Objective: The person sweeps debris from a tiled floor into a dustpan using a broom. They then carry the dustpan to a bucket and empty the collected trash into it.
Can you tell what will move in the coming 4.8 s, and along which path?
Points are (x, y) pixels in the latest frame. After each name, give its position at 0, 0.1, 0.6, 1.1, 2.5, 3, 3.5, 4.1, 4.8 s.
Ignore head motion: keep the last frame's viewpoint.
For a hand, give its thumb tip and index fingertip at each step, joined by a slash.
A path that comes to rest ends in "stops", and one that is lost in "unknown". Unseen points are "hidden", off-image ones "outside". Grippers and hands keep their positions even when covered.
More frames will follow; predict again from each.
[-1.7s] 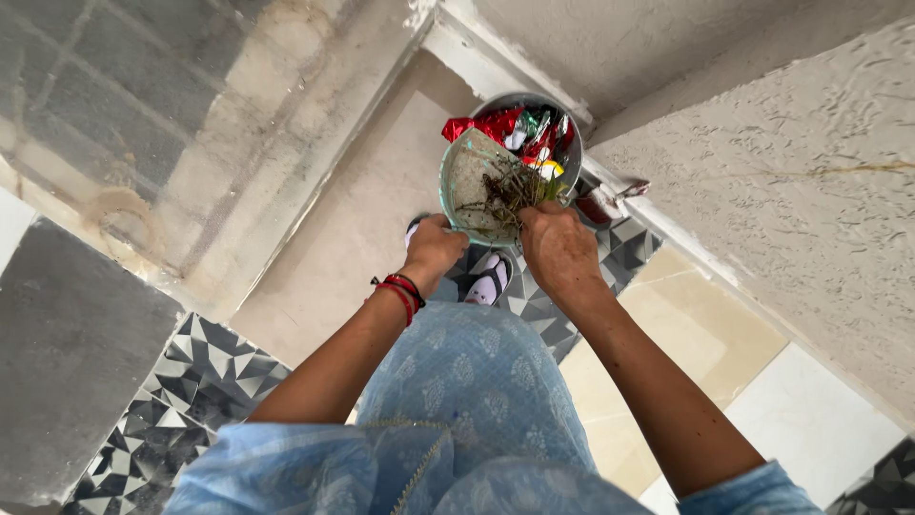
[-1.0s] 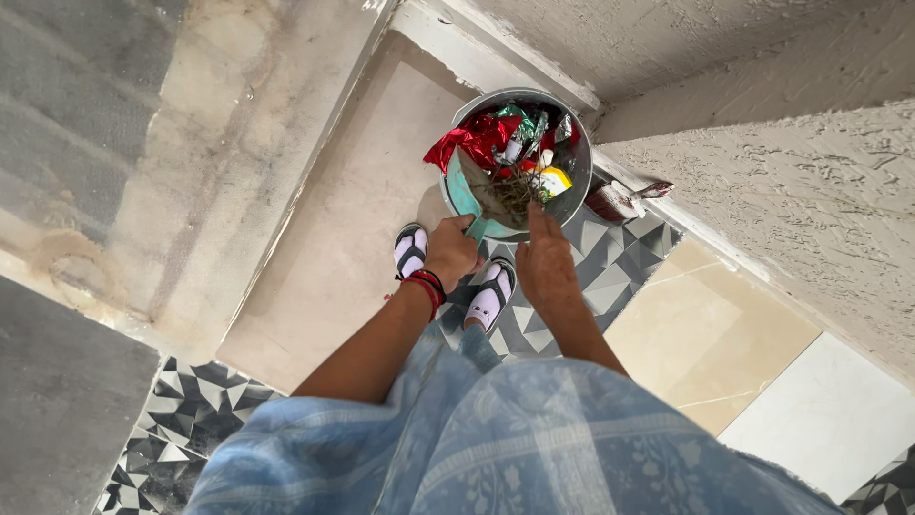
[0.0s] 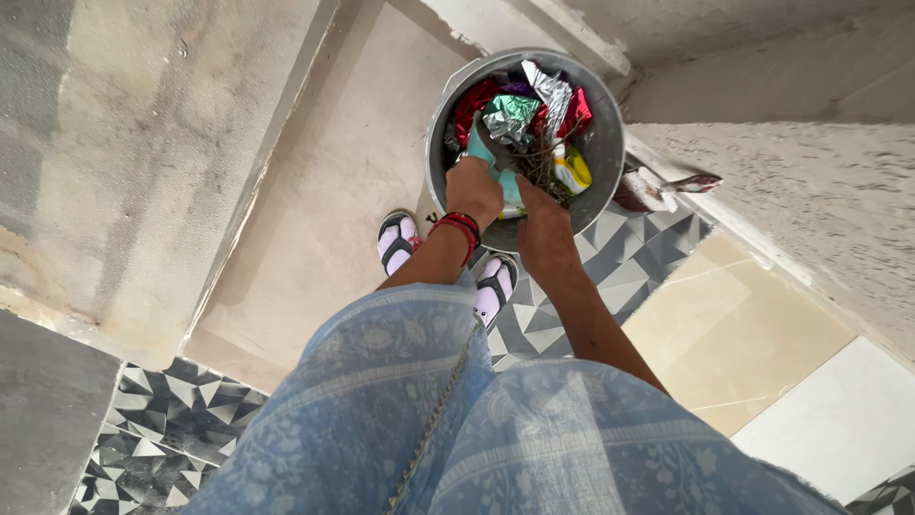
turquoise plastic dustpan: (492, 160) (493, 159) (488, 172) (537, 171) outside outside outside outside outside
left hand: (493, 185)/(488, 171) (493, 183)/(488, 169) (479, 198)/(481, 182) (497, 161)/(506, 162) outside outside outside outside outside
right hand: (528, 222)/(520, 177) (518, 225)/(513, 181) (521, 228)/(519, 191) (569, 199)/(573, 197) outside outside outside outside outside

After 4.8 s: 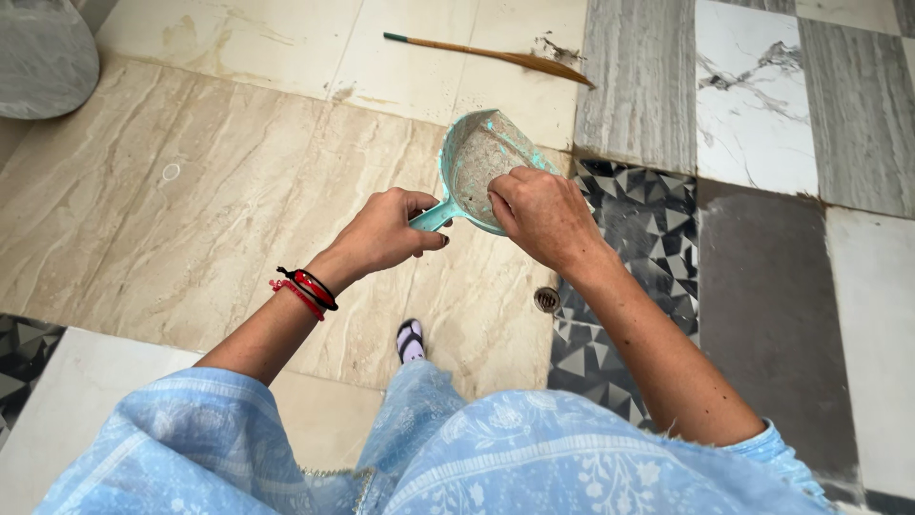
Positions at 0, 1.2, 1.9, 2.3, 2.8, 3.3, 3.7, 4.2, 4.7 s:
turquoise plastic dustpan: (485, 169) outside outside outside outside outside outside outside outside
left hand: (443, 243)/(441, 232) outside outside outside outside outside outside outside outside
right hand: (497, 198)/(499, 198) outside outside outside outside outside outside outside outside

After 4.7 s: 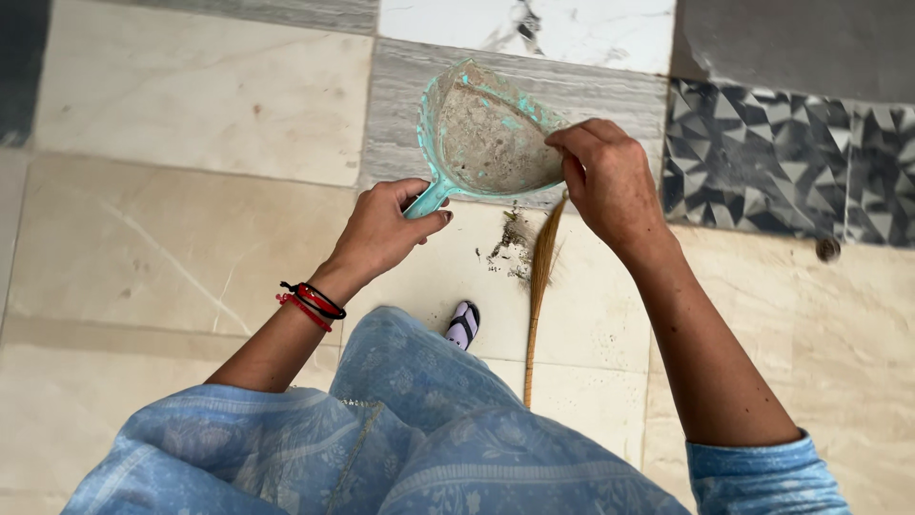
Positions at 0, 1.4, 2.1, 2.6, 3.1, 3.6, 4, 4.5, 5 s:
turquoise plastic dustpan: (486, 136) (498, 206) (476, 221) stops
brown grass broom: (538, 293) (543, 273) (558, 281) (552, 311) (521, 280) (500, 264) (524, 273) (543, 265) (509, 261)
pile of dust and leaf scraps: (512, 243) (512, 243) (512, 243) (512, 243) (510, 237) (492, 234) stops
left hand: (448, 217)/(439, 216) (459, 211)/(458, 206) (442, 212)/(440, 209) (451, 214)/(450, 208) stops
right hand: (565, 147)/(551, 141) (521, 313)/(540, 307) (545, 322)/(542, 327) (533, 348)/(537, 355) (508, 312)/(510, 317) (493, 303)/(496, 308) (515, 312)/(519, 318) (531, 294)/(535, 301) (512, 300)/(517, 304)

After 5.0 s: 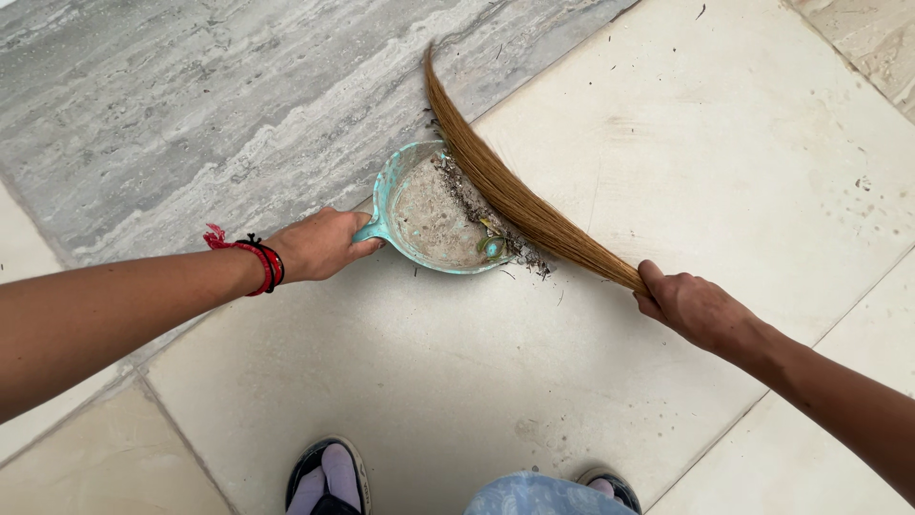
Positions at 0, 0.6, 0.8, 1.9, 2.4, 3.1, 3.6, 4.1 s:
turquoise plastic dustpan: (439, 209) (415, 244) (417, 251) (392, 254) (376, 260) (374, 265) (342, 293) (325, 301)
brown grass broom: (555, 232) (682, 296) (658, 305) (579, 254) (608, 193) (490, 286) (525, 177) (465, 201)
pile of dust and leaf scraps: (483, 215) (470, 227) (470, 227) (411, 260) (397, 266) (398, 277) (360, 296) (344, 301)
left hand: (377, 244)/(361, 250) (354, 284)/(342, 279) (352, 293)/(337, 291) (333, 310)/(319, 309) (319, 308)/(306, 307) (319, 312)/(303, 314) (280, 349)/(282, 337) (267, 350)/(253, 363)
right hand: (638, 297)/(654, 295) (723, 388)/(741, 401) (696, 400)/(713, 412) (647, 349)/(662, 353) (648, 271)/(669, 278) (580, 359)/(593, 357) (609, 244)/(626, 242) (566, 225)/(573, 216)

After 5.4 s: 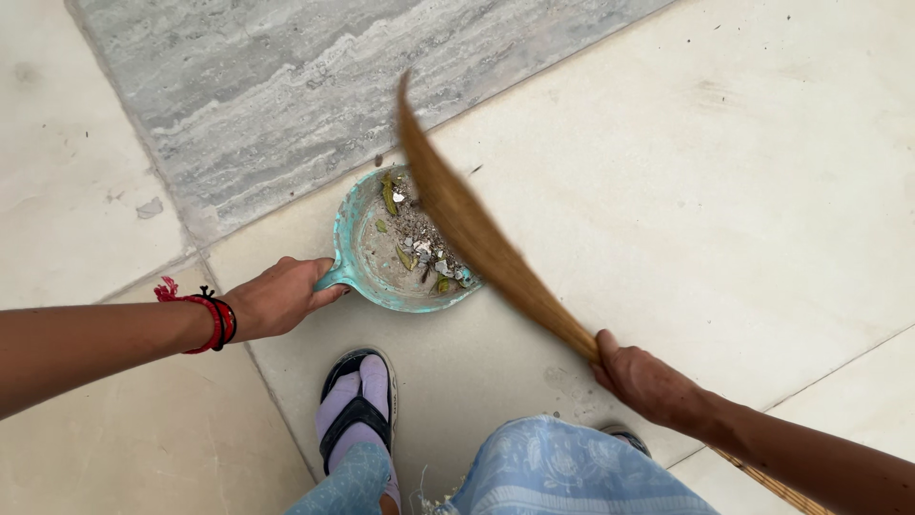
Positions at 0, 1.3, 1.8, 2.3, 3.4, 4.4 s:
turquoise plastic dustpan: (402, 242) (351, 255) (273, 183) (255, 139) (338, 149) (362, 141)
brown grass broom: (518, 283) (499, 278) (586, 273) (528, 251) (516, 189) (585, 119)
pile of dust and leaf scraps: (420, 240) (368, 252) (288, 184) (277, 140) (351, 149) (377, 144)
left hand: (343, 287)/(330, 288) (292, 306)/(280, 305) (223, 258)/(224, 259) (206, 228)/(201, 229) (272, 224)/(271, 222) (296, 208)/(292, 209)
right hand: (593, 370)/(603, 360) (588, 348)/(602, 352) (712, 337)/(724, 326) (639, 259)/(642, 244) (587, 239)/(599, 238) (636, 185)/(653, 188)

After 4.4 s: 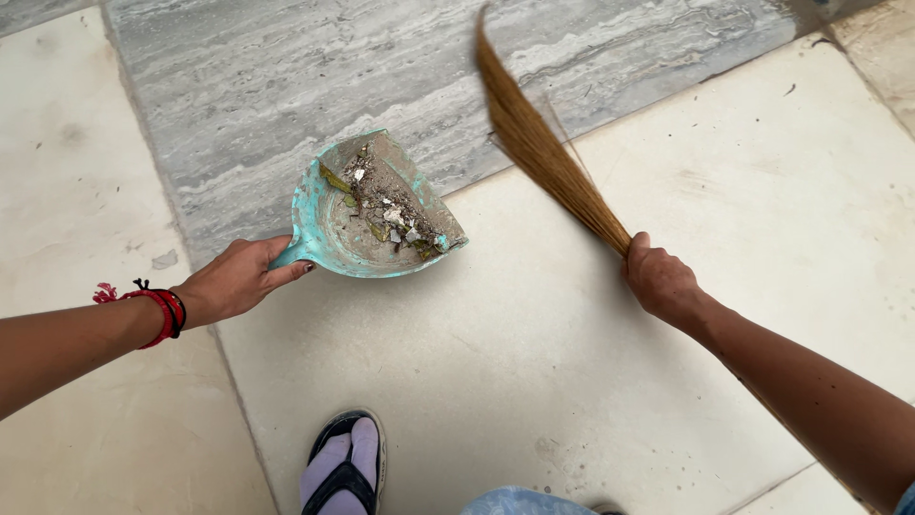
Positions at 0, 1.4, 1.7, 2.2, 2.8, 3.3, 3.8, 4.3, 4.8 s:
turquoise plastic dustpan: (375, 209) (482, 198) (480, 197) (479, 206) (478, 203) (475, 205) (469, 207) (458, 211) (439, 227)
brown grass broom: (579, 197) (821, 217) (759, 196) (695, 229) (721, 291) (581, 281) (662, 246) (560, 275) (616, 259)
pile of dust and leaf scraps: (387, 212) (492, 202) (491, 199) (489, 209) (488, 208) (485, 210) (478, 212) (471, 215) (449, 233)
left hand: (308, 267)/(303, 267) (418, 232)/(400, 242) (421, 230)/(405, 237) (422, 237)/(411, 237) (422, 237)/(408, 242) (422, 238)/(407, 245) (412, 240)/(397, 244) (408, 245)/(388, 254) (381, 263)/(370, 261)
right hand: (627, 260)/(642, 264) (812, 272)/(833, 276) (780, 256)/(798, 266) (780, 293)/(802, 294) (738, 373)/(746, 383) (646, 366)/(654, 368) (696, 333)/(710, 341) (619, 360)/(629, 359) (660, 347)/(674, 355)

